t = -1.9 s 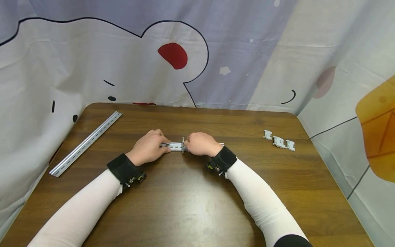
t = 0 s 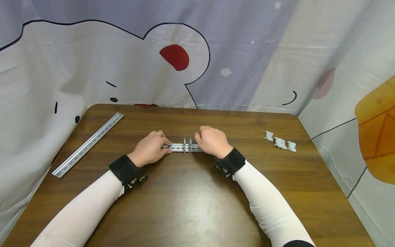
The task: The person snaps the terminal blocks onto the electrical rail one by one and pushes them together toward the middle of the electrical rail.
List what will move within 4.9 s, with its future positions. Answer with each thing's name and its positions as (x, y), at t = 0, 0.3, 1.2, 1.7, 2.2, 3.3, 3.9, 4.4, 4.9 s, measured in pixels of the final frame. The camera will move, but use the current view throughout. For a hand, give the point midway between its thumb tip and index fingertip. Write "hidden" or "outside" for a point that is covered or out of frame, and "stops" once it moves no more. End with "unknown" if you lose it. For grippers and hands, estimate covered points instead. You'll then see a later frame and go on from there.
gray terminal block: (269, 136) (269, 136) hidden hidden hidden (261, 128) (250, 123) (239, 124) (225, 127)
right hand: (198, 136) (211, 134) (260, 129) (267, 132) (267, 134) (260, 132) (246, 124) (236, 125) (223, 128)

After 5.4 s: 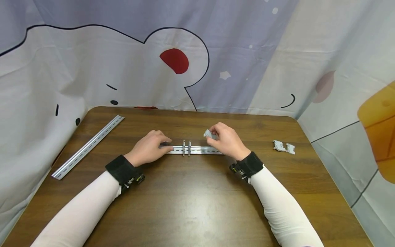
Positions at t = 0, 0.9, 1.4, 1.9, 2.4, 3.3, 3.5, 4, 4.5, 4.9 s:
gray terminal block: (210, 135) (191, 150) (188, 153) (186, 156) (186, 161) (188, 161) (189, 158) (196, 150) (199, 145) (197, 145)
left hand: (171, 145) (179, 151) (179, 155) (179, 155) (180, 158) (177, 148) (177, 148) (173, 147) stops
right hand: (206, 136) (188, 150) (185, 153) (185, 153) (187, 161) (190, 160) (191, 158) (197, 149) (200, 143) (198, 143)

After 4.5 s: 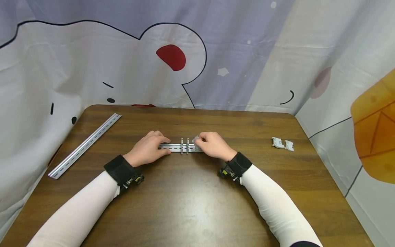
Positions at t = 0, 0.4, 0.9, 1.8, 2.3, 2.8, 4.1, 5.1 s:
left hand: (169, 146) (169, 147) (169, 147) (169, 147) (169, 147) (169, 147) (170, 147) (179, 148)
right hand: (198, 141) (196, 141) (194, 141) (193, 143) (193, 144) stops

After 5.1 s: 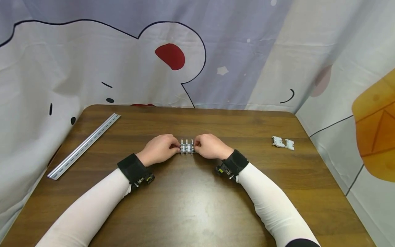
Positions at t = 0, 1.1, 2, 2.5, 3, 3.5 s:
slotted metal rail: (185, 148) (185, 148) (186, 148) (186, 148) (185, 135) hidden
gray terminal block: (182, 146) (185, 146) (184, 146) (184, 147) (184, 133) hidden
gray terminal block: (186, 146) (186, 146) (186, 146) (186, 147) (185, 133) hidden
gray terminal block: (192, 146) (188, 146) (188, 146) (187, 147) (187, 133) hidden
left hand: (179, 148) (182, 149) (163, 149) (153, 148) (154, 135) unknown
right hand: (193, 147) (189, 148) (205, 148) (211, 148) (209, 136) unknown

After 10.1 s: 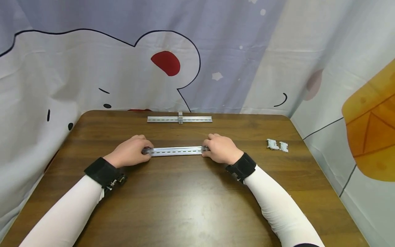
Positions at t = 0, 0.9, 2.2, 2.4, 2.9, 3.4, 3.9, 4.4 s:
gray terminal block: (273, 144) (273, 144) hidden hidden (270, 143) (269, 142) (262, 134) (239, 128)
right hand: (201, 151) (206, 156) (256, 139) (262, 141) (268, 146) (267, 145) (257, 136) (236, 131)

